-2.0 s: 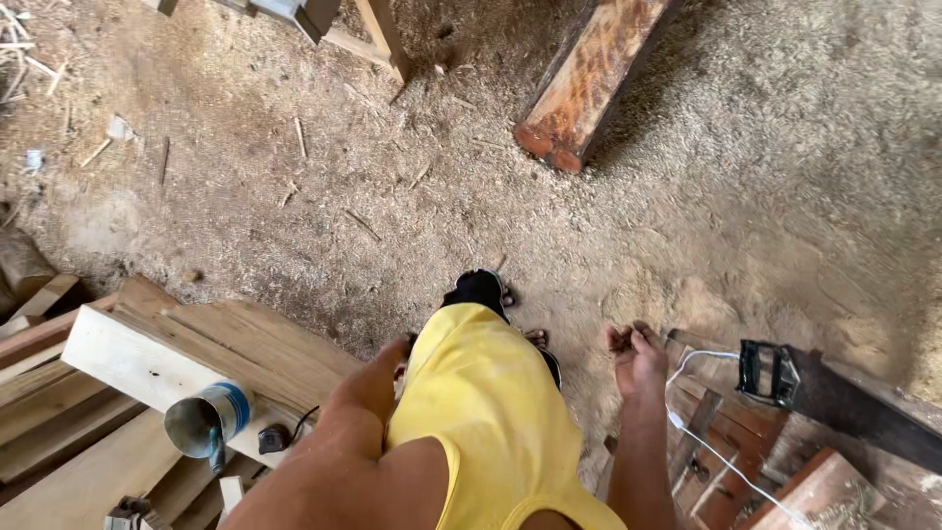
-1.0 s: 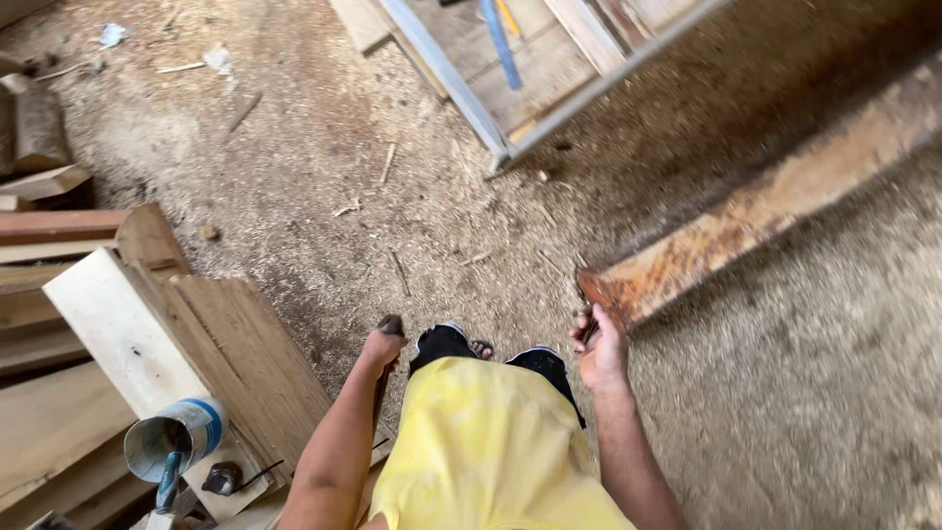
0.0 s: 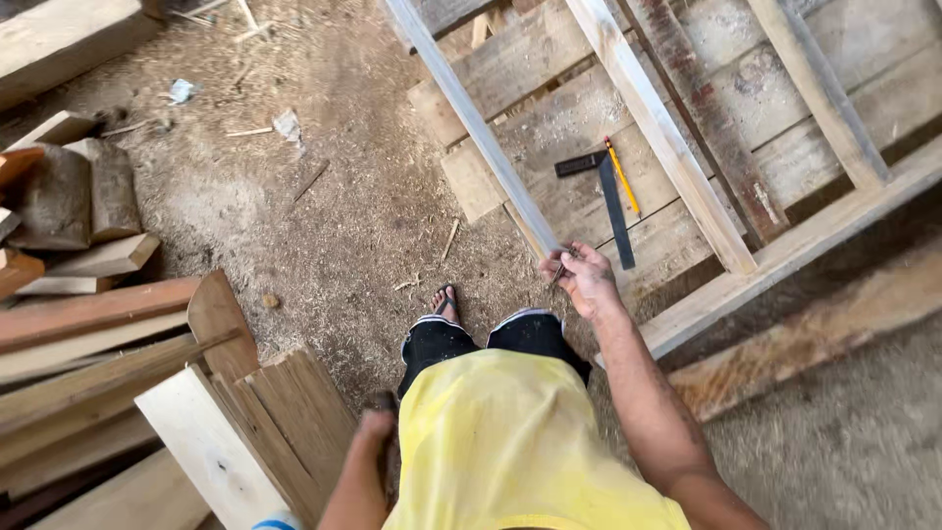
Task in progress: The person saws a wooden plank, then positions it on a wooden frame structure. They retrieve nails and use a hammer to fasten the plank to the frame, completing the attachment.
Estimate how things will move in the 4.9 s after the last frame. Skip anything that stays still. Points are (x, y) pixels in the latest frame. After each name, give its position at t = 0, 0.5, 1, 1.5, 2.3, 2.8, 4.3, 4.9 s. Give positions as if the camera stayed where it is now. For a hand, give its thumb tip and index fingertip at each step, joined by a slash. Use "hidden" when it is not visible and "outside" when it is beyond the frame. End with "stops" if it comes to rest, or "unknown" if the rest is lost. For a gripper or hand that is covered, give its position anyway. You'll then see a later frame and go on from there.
claw hammer: (381, 420) (336, 320) (385, 157) (477, 8) (513, 7) (513, 7) (506, 12) (511, 27)
left hand: (392, 413)/(396, 419) (352, 289)/(348, 298) (412, 153)/(414, 143) (494, 31)/(495, 30) (549, 127)/(579, 133) (558, 119)/(573, 116) (516, 24)/(496, 39) (522, 44)/(499, 48)
right hand: (565, 254)/(562, 243) (575, 171)/(573, 171) (552, 177)/(552, 167) (557, 166)/(561, 162) (583, 174)/(587, 168) (567, 141)/(569, 142) (552, 138)/(550, 137) (548, 142)/(547, 144)

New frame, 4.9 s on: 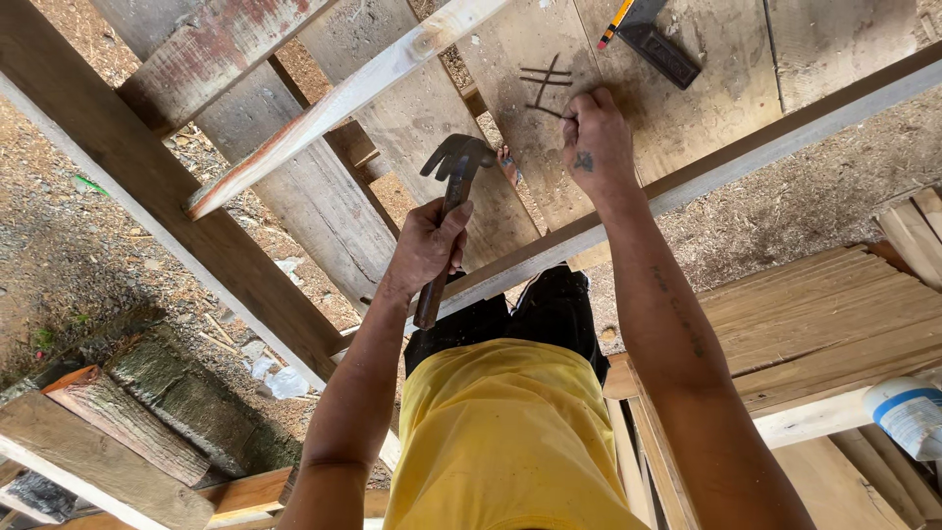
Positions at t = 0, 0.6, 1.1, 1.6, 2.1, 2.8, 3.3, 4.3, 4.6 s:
claw hammer: (447, 221) (460, 210) (489, 160) (497, 151) (486, 156) (518, 166) (522, 150) (510, 152) (514, 163)
bent rusty nail: (549, 112) (554, 100) (559, 95) (564, 104) (556, 108) (545, 104) hidden hidden hidden
left hand: (469, 204)/(467, 227) (482, 200)/(476, 217) (495, 194)/(475, 137) (502, 189)/(490, 133) (488, 198)/(472, 145) (517, 194)/(523, 149) (512, 195)/(521, 158) (501, 187)/(504, 145) (507, 204)/(518, 163)
right hand: (568, 118)/(571, 119) (592, 95)/(588, 104) (576, 108)/(588, 116) (568, 119)/(566, 112) (580, 114)/(575, 117) (581, 122)/(576, 118) (573, 110)/(576, 115) (570, 112)/(581, 117) (568, 131)/(576, 140)

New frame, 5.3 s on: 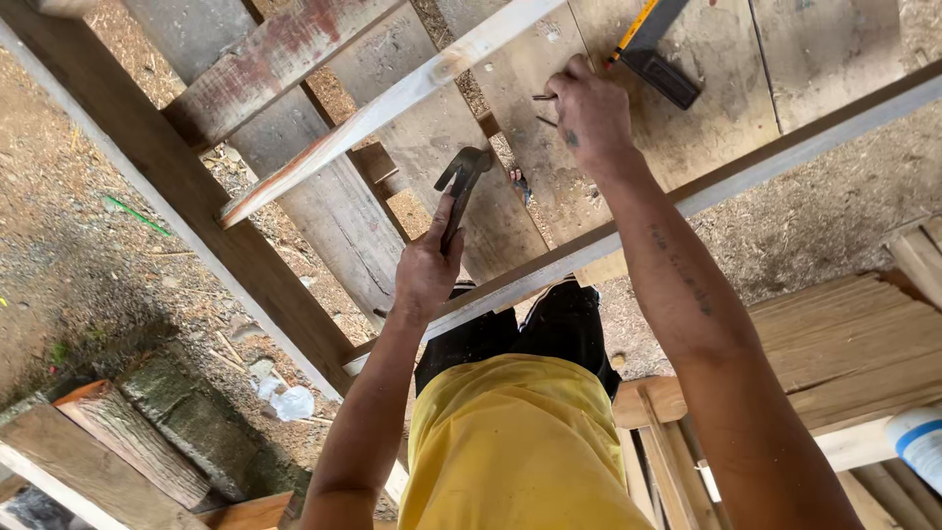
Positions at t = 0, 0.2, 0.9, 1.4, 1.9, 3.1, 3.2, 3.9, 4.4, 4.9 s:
claw hammer: (455, 209) (454, 203) (452, 205) (528, 166) (544, 158) (446, 221) (453, 215) (526, 153) (486, 146) (476, 152)
rusty nail: (545, 99) (545, 99) (545, 99) (545, 99) (545, 99) (559, 97) (558, 97) (571, 112) (560, 103) (560, 104)
rusty nail: (545, 96) (545, 96) (545, 96) (545, 96) (545, 96) (545, 96) (545, 96) (545, 96) (545, 96) (558, 41)
left hand: (462, 233)/(445, 189) (458, 233)/(443, 187) (464, 235)/(446, 193) (530, 205)/(525, 160) (541, 200)/(548, 160) (459, 245)/(440, 204) (465, 237)/(446, 195) (527, 178)/(513, 129) (500, 181)/(477, 127) (487, 185)/(462, 134)
right hand: (558, 108)/(550, 93) (574, 64)/(573, 64) (607, 122)/(609, 118) (607, 116)/(611, 118) (606, 124)/(606, 132) (585, 90)/(603, 102) (584, 94)/(602, 105) (591, 98)/(604, 104) (590, 84)/(599, 91) (583, 35)/(582, 41)

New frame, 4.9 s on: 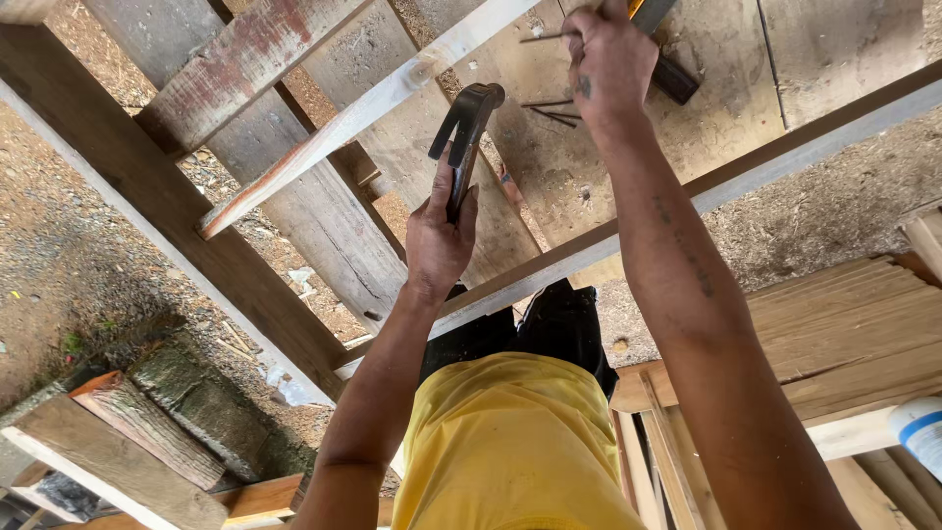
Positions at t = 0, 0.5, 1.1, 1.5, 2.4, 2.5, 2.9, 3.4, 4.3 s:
claw hammer: (459, 159) (462, 155) (492, 129) (498, 133) (403, 209) (403, 209) (403, 209) (413, 207) (233, 510)
rusty nail: (545, 37) (543, 61) (550, 65) hidden hidden hidden hidden hidden hidden
left hand: (470, 197)/(440, 146) (476, 191)/(442, 138) (499, 174)/(473, 122) (502, 163)/(491, 110) (563, 129)/(565, 105) (565, 139)/(566, 119) (559, 147)/(546, 150) (441, 203)/(404, 176) (224, 502)/(231, 480)
right hand: (572, 30)/(571, 36) (577, 51)/(581, 63) (565, 62)/(577, 65) (568, 74)/(576, 79) (647, 210)/(633, 210) (660, 221)/(643, 224) (637, 140)/(600, 147) (588, 191)/(572, 199) (328, 267)/(328, 264)

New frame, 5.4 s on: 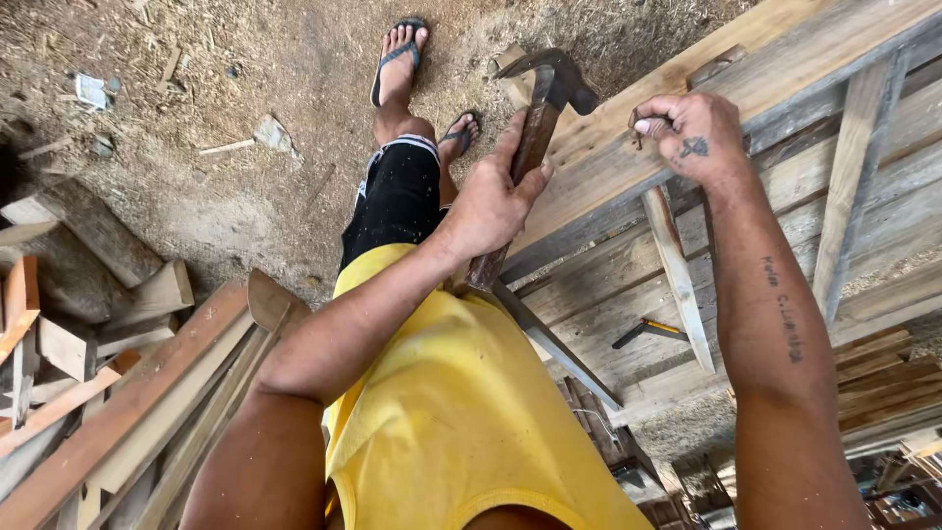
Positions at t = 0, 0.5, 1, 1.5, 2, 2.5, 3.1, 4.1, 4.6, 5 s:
claw hammer: (525, 159) (532, 146) (563, 158) (538, 119) (562, 232) (549, 342) (524, 316) (537, 311) (525, 302) (531, 305)
pale wooden slat with reddish streak: (679, 280) (679, 280) (679, 280) (679, 280) (679, 280) (653, 254) (631, 227) (644, 221) (634, 221) (635, 221)
left hand: (546, 176)/(518, 111) (559, 159)/(526, 89) (582, 165)/(559, 90) (566, 133)/(541, 43) (564, 252)/(573, 184) (548, 367)/(574, 311) (517, 338)/(556, 297) (537, 339)/(567, 291) (524, 330)/(556, 280) (532, 337)/(559, 286)
right hand: (639, 127)/(633, 118) (638, 130)/(628, 116) (645, 133)/(628, 124) (640, 133)/(625, 119) (735, 222)/(704, 223) (640, 177)/(613, 163) (638, 173)/(625, 166) (645, 184)/(635, 160) (634, 175)/(622, 154) (625, 173)/(624, 153)

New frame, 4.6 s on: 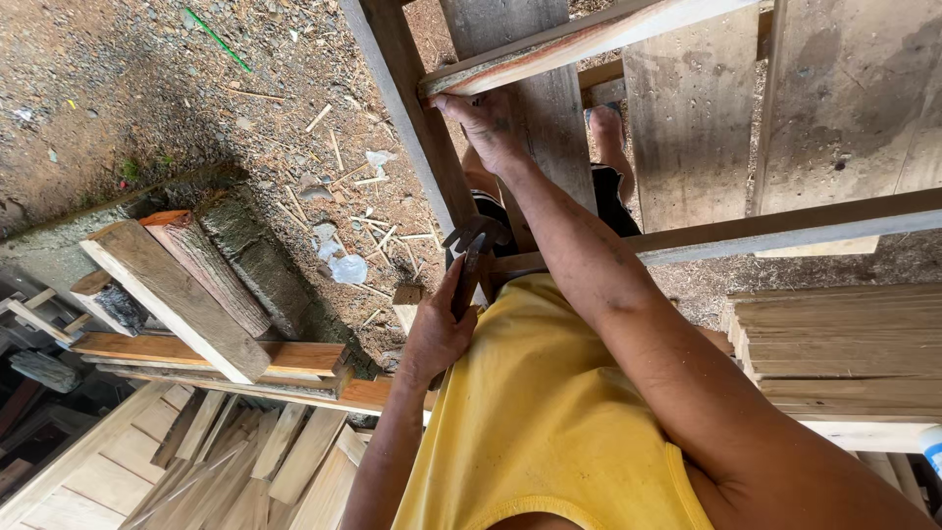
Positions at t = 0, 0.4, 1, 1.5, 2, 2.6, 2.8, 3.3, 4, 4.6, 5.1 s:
claw hammer: (462, 287) (452, 290) (317, 277) (346, 221) (283, 250) (341, 216) (297, 242) (382, 290) (382, 277) stops
pale wooden slat with reddish streak: (603, 35) (613, 27) (670, 8) (689, 7) (638, 23) (683, 4) (680, 5) (621, 29) (579, 41) (595, 34) (596, 32)
left hand: (471, 311)/(458, 253) (466, 314)/(451, 259) (317, 269)/(303, 244) (346, 223)/(320, 200) (291, 236)/(262, 226) (331, 220)/(289, 198) (311, 245)/(274, 229) (384, 279)/(366, 260) (390, 269)/(361, 244) stops
right hand: (438, 107)/(441, 94) (442, 108)/(444, 89) (449, 99)/(462, 94) (449, 92)/(469, 112) (423, 109)/(436, 127) (466, 87)/(471, 99) (469, 84)/(474, 93) (435, 105)/(443, 89) (431, 105)/(439, 86) (434, 105)/(450, 60) (433, 105)/(444, 67)

